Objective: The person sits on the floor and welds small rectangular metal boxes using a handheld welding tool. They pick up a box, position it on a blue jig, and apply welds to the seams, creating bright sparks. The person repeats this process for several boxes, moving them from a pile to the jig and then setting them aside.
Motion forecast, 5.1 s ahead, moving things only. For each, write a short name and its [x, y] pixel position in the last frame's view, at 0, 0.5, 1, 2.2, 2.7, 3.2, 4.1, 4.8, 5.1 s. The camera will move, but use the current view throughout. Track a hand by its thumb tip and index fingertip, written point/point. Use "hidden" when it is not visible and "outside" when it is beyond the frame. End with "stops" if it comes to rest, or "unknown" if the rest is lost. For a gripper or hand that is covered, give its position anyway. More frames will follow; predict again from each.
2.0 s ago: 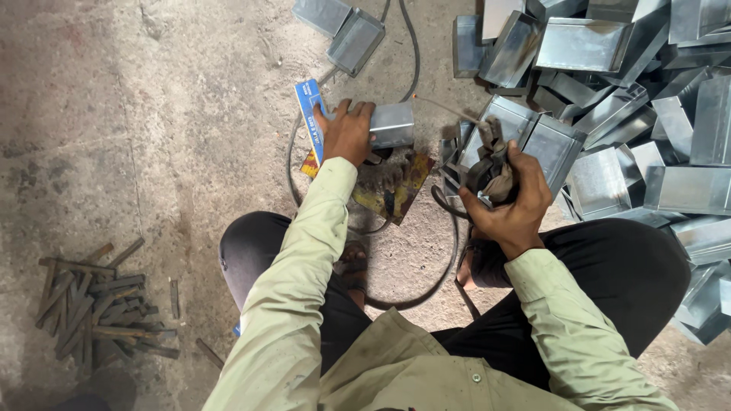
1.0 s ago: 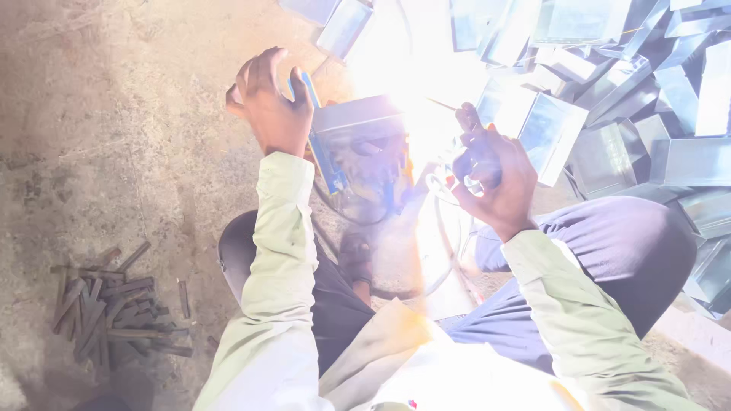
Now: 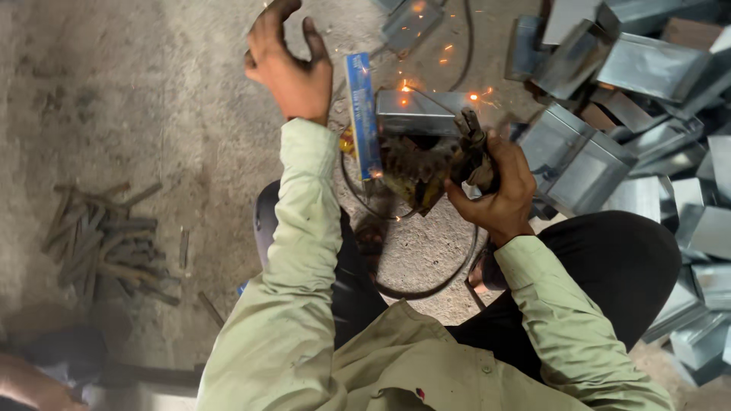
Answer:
welding electrode holder with rod: [476, 154] [451, 148] [450, 147] [637, 129] outside outside [647, 191] [551, 181] [554, 177]
small rectangular sheet-metal box: [420, 113] [420, 113] hidden [430, 86] [450, 12] outside outside outside hidden
small rectangular sheet-metal box: [549, 140] [549, 140] [549, 140] [549, 140] [549, 140] [561, 124] [459, 127] [448, 103] [446, 101]
left hand: [309, 25]/[294, 4] [299, 23]/[281, 10] [293, 15]/[265, 5] [408, 97]/[420, 63] outside [498, 112]/[504, 99] [401, 107]/[425, 80] [410, 145]/[419, 124] [420, 142]/[421, 137]
right hand: [450, 179]/[489, 136] [427, 173]/[458, 129] [427, 171]/[456, 127] [577, 146]/[676, 112] outside outside [649, 189]/[681, 176] [518, 199]/[574, 163] [521, 195]/[578, 157]

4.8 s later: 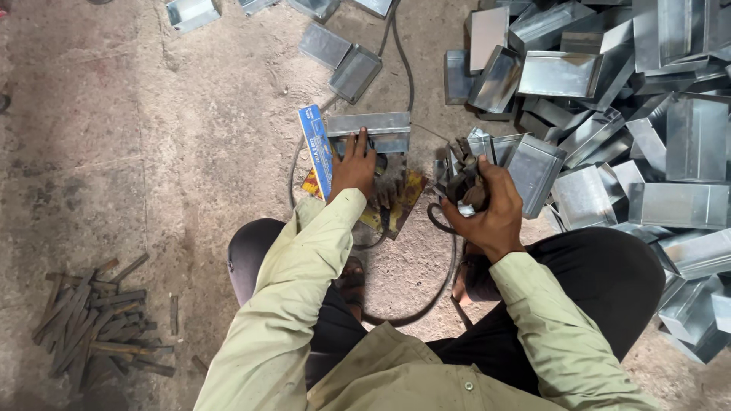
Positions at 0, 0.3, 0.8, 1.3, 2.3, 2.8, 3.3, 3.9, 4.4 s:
welding electrode holder with rod: [467, 180] [469, 177] [468, 178] [468, 179] [469, 187] [466, 182] [466, 179] [470, 176] [417, 177]
small rectangular sheet-metal box: [370, 131] [370, 131] [370, 130] [369, 130] [369, 131] [365, 133] hidden hidden [383, 141]
left hand: [364, 175]/[369, 156] [373, 172]/[373, 167] [377, 170]/[373, 167] [377, 174]/[373, 171] [375, 173]/[368, 172] [373, 178]/[364, 177] [364, 167]/[361, 158] [368, 171]/[364, 166] [417, 179]/[413, 160]
right hand: [446, 200]/[480, 162] [449, 197]/[482, 157] [448, 199]/[481, 162] [448, 200]/[479, 163] [449, 203]/[476, 162] [447, 201]/[473, 157] [449, 190]/[468, 158] [454, 183]/[467, 169] [400, 200]/[427, 159]

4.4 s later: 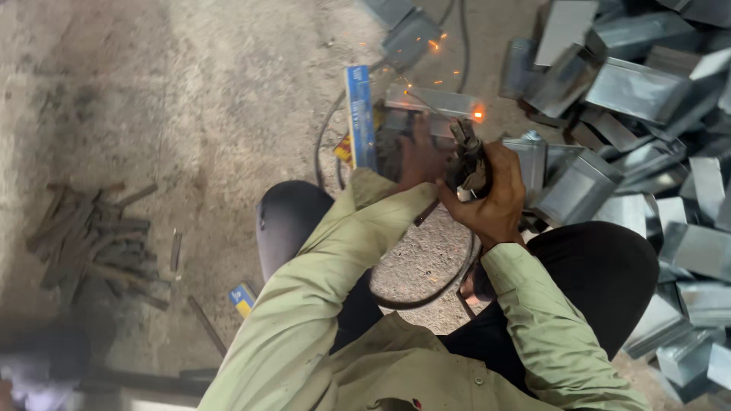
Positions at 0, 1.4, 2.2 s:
welding electrode holder with rod: [468, 160] [491, 144] [559, 154]
small rectangular sheet-metal box: [434, 113] [439, 114] [400, 128]
left hand: [452, 161]/[453, 141] [448, 156]/[445, 135] [401, 153]/[406, 140]
right hand: [442, 180]/[486, 143] [457, 161]/[510, 124] [516, 166]/[581, 142]

